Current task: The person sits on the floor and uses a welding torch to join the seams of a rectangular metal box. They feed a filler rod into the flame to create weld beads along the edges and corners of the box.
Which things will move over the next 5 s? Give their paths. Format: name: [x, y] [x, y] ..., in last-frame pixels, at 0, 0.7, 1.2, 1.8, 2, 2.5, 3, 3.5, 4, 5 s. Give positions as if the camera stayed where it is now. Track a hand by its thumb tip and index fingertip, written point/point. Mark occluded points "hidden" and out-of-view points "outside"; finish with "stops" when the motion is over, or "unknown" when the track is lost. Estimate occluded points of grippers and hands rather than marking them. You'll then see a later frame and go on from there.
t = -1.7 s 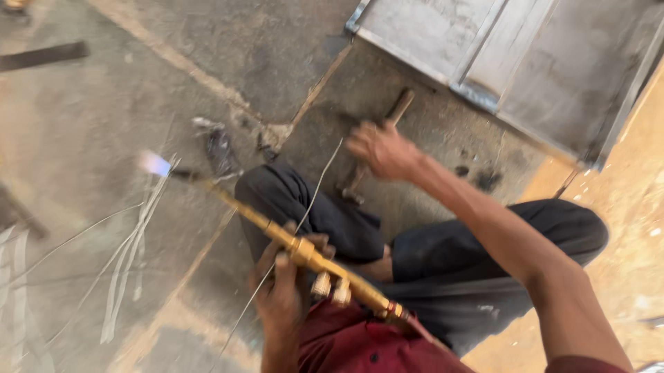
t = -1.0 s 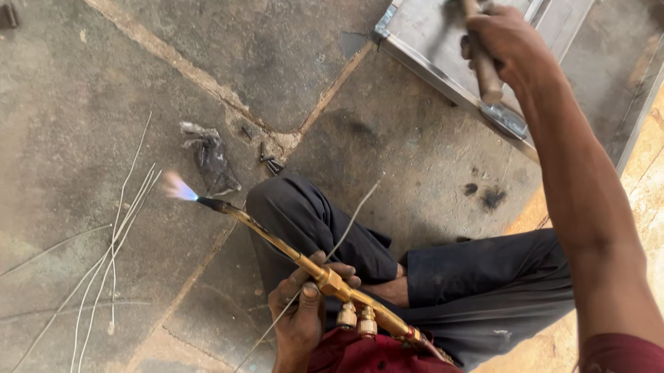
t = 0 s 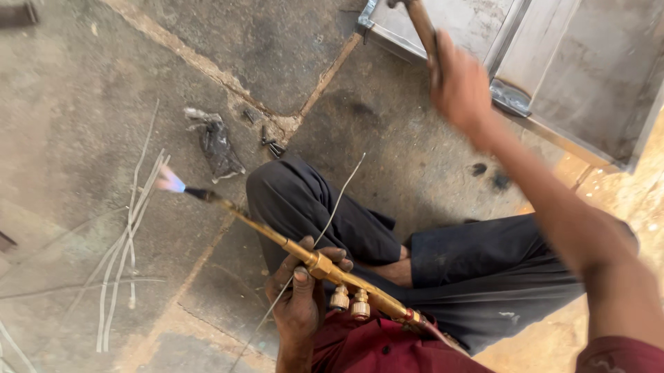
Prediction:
brass gas welding torch: [321, 265] [314, 266] [321, 262] [369, 189] [422, 169] [378, 151] [389, 151] [389, 150] [388, 143] [388, 138]
thin filler rod: [307, 255] [305, 252] [308, 253] [290, 207] [174, 190] [221, 118] [265, 50] [272, 49] [421, 18] [377, 204]
wooden-handled hammer: [427, 36] [355, 196] stops
left hand: [300, 274]/[310, 240] [296, 271]/[304, 245] [302, 266]/[312, 237] [317, 184]/[330, 177] [233, 142]/[248, 137] [265, 35]/[268, 61] [300, 45]/[302, 41] [305, 45]/[304, 37] [366, 81]/[375, 51] [374, 171]/[385, 156]
right hand: [432, 68]/[431, 49] [364, 44]/[350, 56] [377, 69]/[361, 83] [409, 226]/[382, 226] [447, 208]/[423, 198] [395, 188]/[378, 188] [402, 188]/[388, 189] [405, 187]/[388, 186] [402, 184]/[387, 181] [401, 179]/[387, 176]

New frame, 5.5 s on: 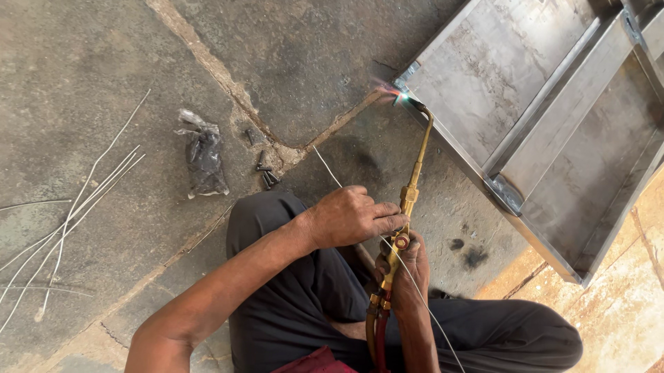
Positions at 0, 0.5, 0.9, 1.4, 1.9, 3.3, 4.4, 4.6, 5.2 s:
brass gas welding torch: [409, 195] [409, 194] [409, 194] [406, 195] [407, 194] [378, 216] [370, 219] [361, 217] [373, 222]
thin filler rod: [396, 256] [398, 257] [397, 254] [399, 258] [396, 255] [223, 81] [182, 85] [196, 83] [199, 81]
left hand: [388, 221]/[406, 218] [388, 220]/[405, 217] [387, 219]/[406, 217] [385, 219]/[402, 217] [387, 221]/[404, 218] [307, 98]/[316, 94] [256, 82]/[267, 80] [278, 89]/[288, 88] [287, 86]/[296, 81]
right hand: [416, 243]/[394, 232] [416, 242]/[395, 230] [417, 242]/[395, 231] [415, 241]/[394, 231] [416, 244]/[395, 233] [387, 270]/[368, 257] [379, 266]/[359, 256] [368, 266]/[350, 258] [373, 267]/[360, 260]

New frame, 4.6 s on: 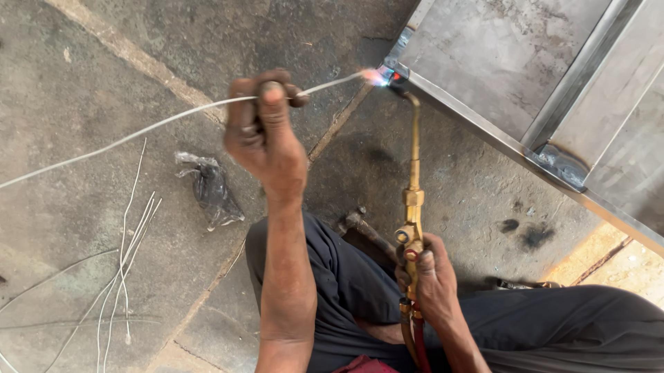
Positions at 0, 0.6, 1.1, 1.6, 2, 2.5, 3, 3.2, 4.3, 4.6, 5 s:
brass gas welding torch: [414, 198] [430, 201] [411, 184] [349, 203] [437, 154] [436, 170] [440, 175] stops
thin filler rod: [187, 113] [189, 109] [113, 111] outside [111, 41] [181, 39] [187, 40] [188, 40] stops
left hand: [272, 94]/[287, 85] [280, 88]/[293, 76] [294, 144]/[309, 133] [74, 285]/[167, 229] [222, 46]/[263, 8] [253, 38]/[287, 24] [268, 35]/[297, 25] stops
right hand: [425, 253]/[407, 242] [432, 253]/[420, 243] [415, 269]/[404, 231] [362, 270]/[357, 244] [435, 214]/[420, 199] [443, 230]/[427, 212] [446, 233]/[427, 219] stops

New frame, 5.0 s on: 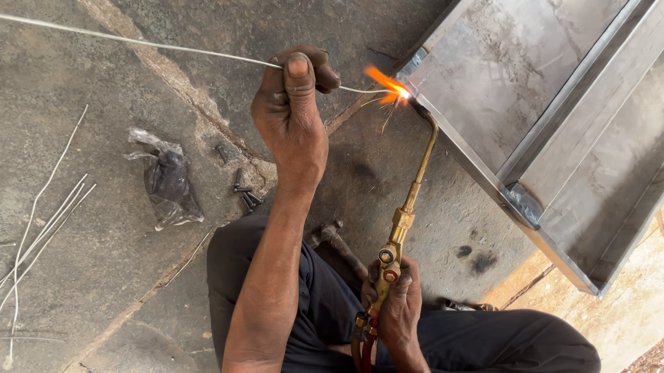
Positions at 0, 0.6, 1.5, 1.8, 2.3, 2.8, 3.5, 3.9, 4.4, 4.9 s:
brass gas welding torch: [403, 219] [404, 220] [403, 221] [402, 221] [402, 220] [401, 219] [400, 219] [421, 233] [395, 227] [403, 220]
thin filler rod: [202, 52] [197, 50] [202, 66] [203, 96] [204, 135] [202, 135] [202, 125] [201, 147] [201, 114] [197, 110]
left hand: [299, 70]/[324, 64] [308, 71]/[331, 66] [343, 87]/[359, 80] [363, 100]/[372, 88] [378, 106]/[380, 95] [371, 108]/[376, 96] [369, 108]/[375, 95] [358, 111]/[371, 98] [345, 102]/[359, 91] [340, 100]/[355, 92]
right hand: [406, 276]/[385, 257] [409, 278]/[387, 259] [409, 276]/[385, 260] [409, 276]/[385, 259] [409, 276]/[386, 259] [408, 276]/[385, 259] [407, 274]/[385, 256] [425, 281]/[397, 269] [411, 280]/[379, 267] [417, 276]/[385, 258]

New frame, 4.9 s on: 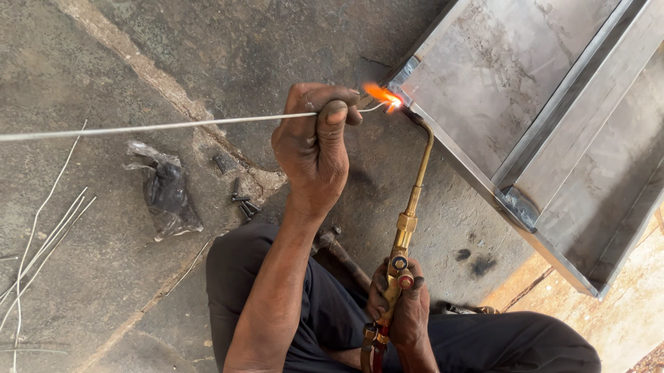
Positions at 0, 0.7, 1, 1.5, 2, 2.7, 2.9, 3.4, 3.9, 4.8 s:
brass gas welding torch: [407, 223] [407, 222] [404, 224] [406, 223] [404, 224] [403, 224] [403, 224] [402, 224] [401, 224] [403, 236]
thin filler rod: [202, 123] [192, 116] [190, 116] [188, 113] [192, 118] [196, 125] [195, 122] [188, 138] [185, 89] [189, 100]
left hand: [341, 109]/[355, 100] [338, 108]/[352, 97] [339, 106]/[353, 97] [336, 105]/[351, 98] [339, 105]/[354, 97] [342, 109]/[356, 99] [342, 110]/[356, 99] [293, 102]/[311, 90] [246, 85]/[238, 64] [303, 89]/[304, 79]
right hand: [422, 279]/[390, 262] [423, 277]/[391, 263] [419, 278]/[389, 263] [420, 277]/[390, 265] [420, 278]/[389, 264] [417, 278]/[387, 265] [416, 279]/[388, 264] [415, 279]/[388, 264] [413, 279]/[387, 264] [416, 294]/[390, 274]

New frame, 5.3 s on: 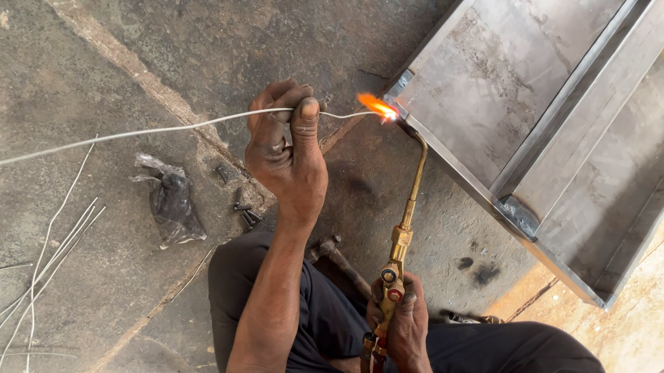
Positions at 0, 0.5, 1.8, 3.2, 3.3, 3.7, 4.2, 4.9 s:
brass gas welding torch: [402, 237] [403, 236] [402, 236] [404, 237] [404, 237] [403, 236] [415, 234] [364, 242]
thin filler rod: [197, 125] [198, 124] [198, 126] [192, 127] [191, 126] [191, 124] [187, 140] [268, 209]
left hand: [310, 107]/[311, 96] [311, 108]/[310, 95] [319, 107]/[319, 96] [313, 107]/[314, 94] [314, 107]/[315, 95] [315, 107]/[317, 96] [252, 110]/[271, 114] [302, 208]/[313, 203]
right hand: [413, 291]/[389, 275] [414, 291]/[392, 275] [411, 290]/[389, 274] [413, 292]/[391, 277] [413, 293]/[390, 277] [411, 292]/[390, 277] [450, 301]/[408, 285] [333, 291]/[363, 290]

